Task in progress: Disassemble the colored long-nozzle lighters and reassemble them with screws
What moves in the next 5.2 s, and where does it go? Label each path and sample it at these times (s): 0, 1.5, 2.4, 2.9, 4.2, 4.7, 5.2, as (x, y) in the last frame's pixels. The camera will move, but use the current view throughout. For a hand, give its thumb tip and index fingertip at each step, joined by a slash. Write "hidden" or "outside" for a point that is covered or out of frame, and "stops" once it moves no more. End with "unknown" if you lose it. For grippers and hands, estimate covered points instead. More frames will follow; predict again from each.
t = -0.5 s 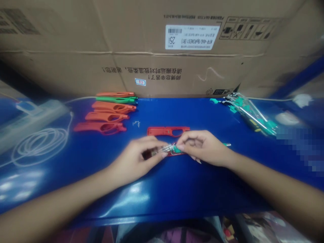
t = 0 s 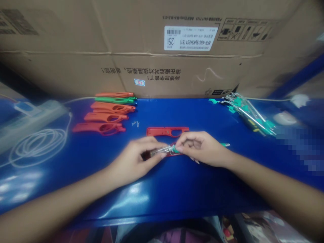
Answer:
right hand: (176, 150)/(177, 150) (173, 152)/(178, 152) (175, 147)/(178, 148) stops

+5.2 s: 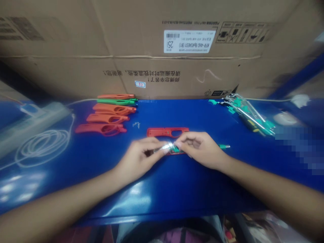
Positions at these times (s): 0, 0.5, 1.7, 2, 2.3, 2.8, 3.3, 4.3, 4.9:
clear lighter fuel tank: (163, 148) (160, 147) (158, 152) (158, 152) (159, 151) (160, 151) (159, 151) hidden hidden
left hand: (168, 151)/(172, 145) (164, 150)/(167, 142) (161, 154)/(163, 154) (160, 153)/(164, 152) (157, 152)/(163, 151) (158, 152)/(163, 151) (158, 152)/(163, 151) (161, 156)/(170, 150) (161, 155)/(175, 152)
right hand: (175, 145)/(176, 148) (175, 146)/(176, 147) (178, 157)/(166, 152) (177, 157)/(166, 152) (179, 155)/(169, 150) (179, 158)/(170, 150) (181, 160)/(169, 151) (186, 149)/(184, 151) (185, 148)/(184, 150)

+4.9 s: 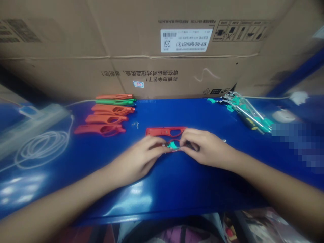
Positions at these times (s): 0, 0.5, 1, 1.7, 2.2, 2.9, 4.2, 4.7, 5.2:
red lighter casing half: (166, 132) (166, 132) (166, 132) (170, 131) (171, 126) (167, 144) stops
left hand: (160, 155)/(174, 151) (160, 155)/(174, 150) (159, 155)/(175, 150) (159, 157)/(176, 151) (157, 153)/(173, 145) (156, 152)/(163, 142) (155, 154)/(163, 143) (160, 154)/(163, 148) (160, 156)/(166, 140)
right hand: (183, 147)/(183, 149) (182, 148)/(184, 150) (186, 145)/(186, 148) (186, 137)/(185, 138) (188, 127)/(188, 127) (178, 147)/(173, 138) (179, 150)/(173, 140) (181, 146)/(181, 147) (182, 141)/(180, 146)

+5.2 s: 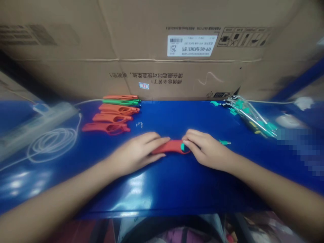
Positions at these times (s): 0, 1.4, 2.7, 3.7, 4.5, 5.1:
red long-nozzle lighter body: (178, 146) (175, 146) (171, 140) (175, 145) (177, 143) (178, 145)
red lighter casing half: (172, 146) (171, 146) (165, 140) (169, 145) stops
left hand: (163, 155)/(170, 140) (162, 154)/(168, 147) (155, 147)/(162, 139) (164, 152)/(169, 144) (155, 150)/(161, 143) (158, 151)/(164, 142)
right hand: (185, 142)/(183, 147) (184, 146)/(186, 146) (187, 142)/(182, 140) (187, 144)/(184, 144) (243, 125)/(250, 120) (248, 127)/(259, 128)

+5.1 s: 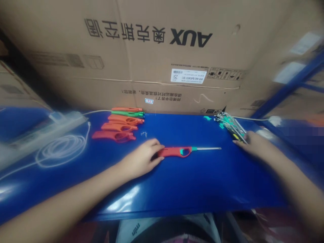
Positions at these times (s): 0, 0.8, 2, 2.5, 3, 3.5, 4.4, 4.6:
red lighter casing half: (174, 151) (175, 152) (172, 155) (176, 154) (180, 152) stops
black and yellow screwdriver: (238, 137) (250, 126) (162, 134) (163, 127) (190, 126) stops
small silver screw: hidden hidden hidden (148, 129) (170, 143) (168, 149) (163, 142) (163, 142)
left hand: (163, 157)/(167, 149) (163, 156)/(168, 149) (165, 161)/(169, 155) (165, 161)/(170, 153) (169, 146)/(173, 144) (171, 152)/(172, 153) (164, 140)/(168, 140) (163, 140)/(167, 140)
right hand: (235, 139)/(243, 139) (243, 128)/(245, 129) (165, 138)/(162, 132) (174, 128)/(173, 123) (206, 128)/(201, 127) (204, 129)/(199, 130) stops

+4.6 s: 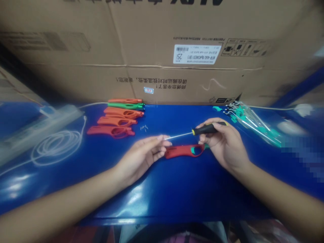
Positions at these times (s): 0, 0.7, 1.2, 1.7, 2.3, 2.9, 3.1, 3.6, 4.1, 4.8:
black and yellow screwdriver: (201, 131) (202, 130) (203, 130) (205, 133) (207, 139) (186, 128) (185, 123) (196, 125) (190, 127) (186, 130)
small silver screw: (164, 140) (165, 138) (166, 141) (168, 145) (170, 155) hidden hidden hidden hidden hidden
left hand: (163, 137)/(168, 137) (163, 138)/(167, 138) (168, 145)/(169, 143) (169, 149)/(169, 150) (168, 158)/(170, 158) (172, 159)/(173, 155) (172, 159)/(173, 149) (170, 154)/(171, 154) (174, 159)/(175, 158) (170, 158)/(174, 147)
right hand: (212, 124)/(209, 126) (213, 123)/(210, 125) (214, 123)/(211, 125) (214, 126)/(212, 128) (203, 140)/(209, 129) (182, 144)/(176, 102) (179, 138)/(178, 100) (186, 137)/(202, 102) (182, 140)/(192, 103) (180, 140)/(185, 109)

